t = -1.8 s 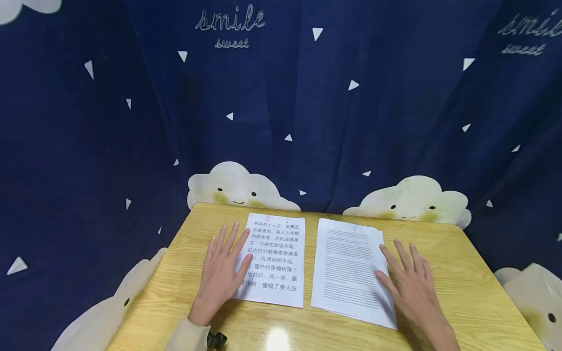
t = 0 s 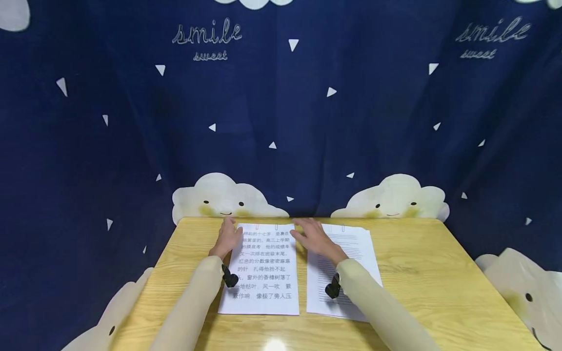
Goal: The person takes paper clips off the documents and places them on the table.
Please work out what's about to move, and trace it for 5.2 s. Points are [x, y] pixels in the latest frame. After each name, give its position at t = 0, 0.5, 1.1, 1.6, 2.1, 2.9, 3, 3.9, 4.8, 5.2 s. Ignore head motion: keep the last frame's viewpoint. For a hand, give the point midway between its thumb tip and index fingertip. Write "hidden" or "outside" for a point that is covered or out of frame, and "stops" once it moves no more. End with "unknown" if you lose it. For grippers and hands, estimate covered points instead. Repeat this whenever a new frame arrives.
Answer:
red paper clip: [257, 228] [257, 228] [257, 228] [257, 228] [257, 228] [256, 214] stops
right hand: [294, 226] [285, 221] [273, 218] [264, 218] [261, 214] stops

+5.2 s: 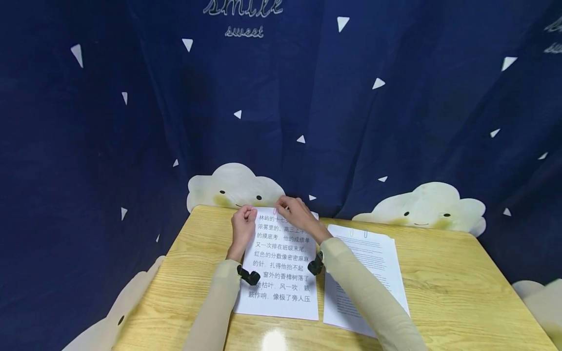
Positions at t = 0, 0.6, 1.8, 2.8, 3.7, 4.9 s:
red paper clip: [274, 212] [275, 211] [278, 212] [286, 210] [295, 206] [310, 209]
right hand: [279, 208] [279, 209] [281, 207] [287, 204] [298, 204] [315, 207]

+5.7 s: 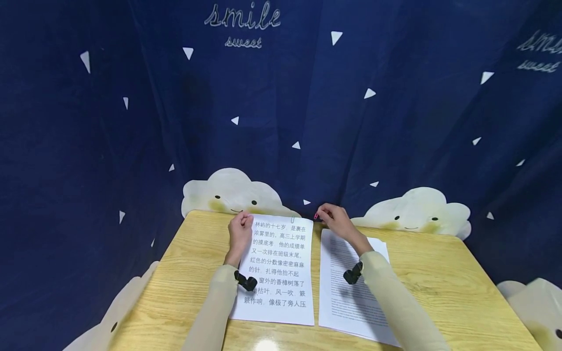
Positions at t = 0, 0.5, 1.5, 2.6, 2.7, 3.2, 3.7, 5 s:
red paper clip: [316, 215] [320, 217] [326, 220] [341, 221] [343, 222] [354, 225] [362, 230] [385, 243]
right hand: [320, 213] [325, 215] [331, 217] [345, 218] [348, 218] [357, 225] [365, 228] [388, 238]

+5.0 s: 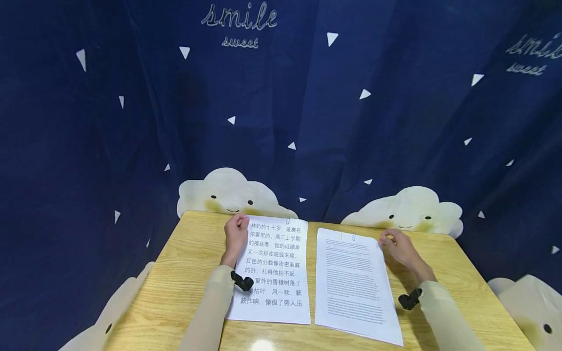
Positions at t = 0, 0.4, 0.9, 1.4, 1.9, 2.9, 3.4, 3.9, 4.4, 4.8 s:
red paper clip: [380, 243] [386, 245] [390, 247] [392, 248] [393, 248] hidden hidden [392, 248] stops
right hand: [383, 238] [390, 240] [394, 243] [395, 245] [396, 246] [395, 240] [366, 230] [343, 229] [332, 228] [317, 225]

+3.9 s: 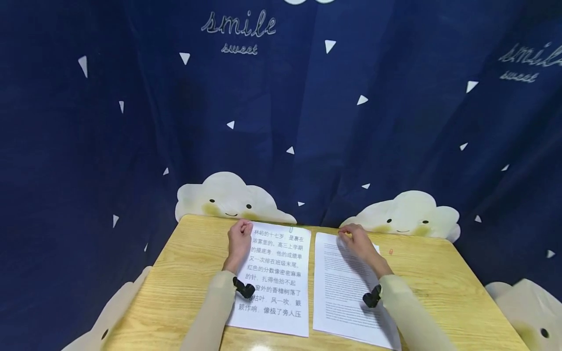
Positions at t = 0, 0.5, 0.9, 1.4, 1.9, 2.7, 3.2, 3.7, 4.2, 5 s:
right hand: [342, 233] [330, 232] [316, 229] [303, 227] [295, 225] [293, 223] stops

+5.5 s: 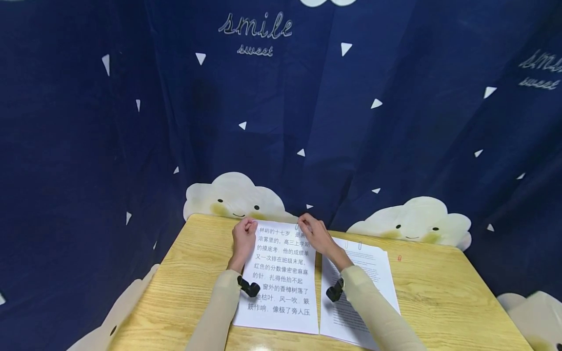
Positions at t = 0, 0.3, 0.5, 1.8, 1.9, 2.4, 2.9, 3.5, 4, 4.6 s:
green paper clip: [297, 226] [297, 226] [297, 226] [297, 226] [297, 226] [297, 225] [304, 223] [318, 228] [332, 227] [345, 232]
right hand: [301, 223] [300, 222] [301, 223] [302, 222] [301, 222] [302, 221] [310, 221] [323, 225] [336, 225] [349, 230]

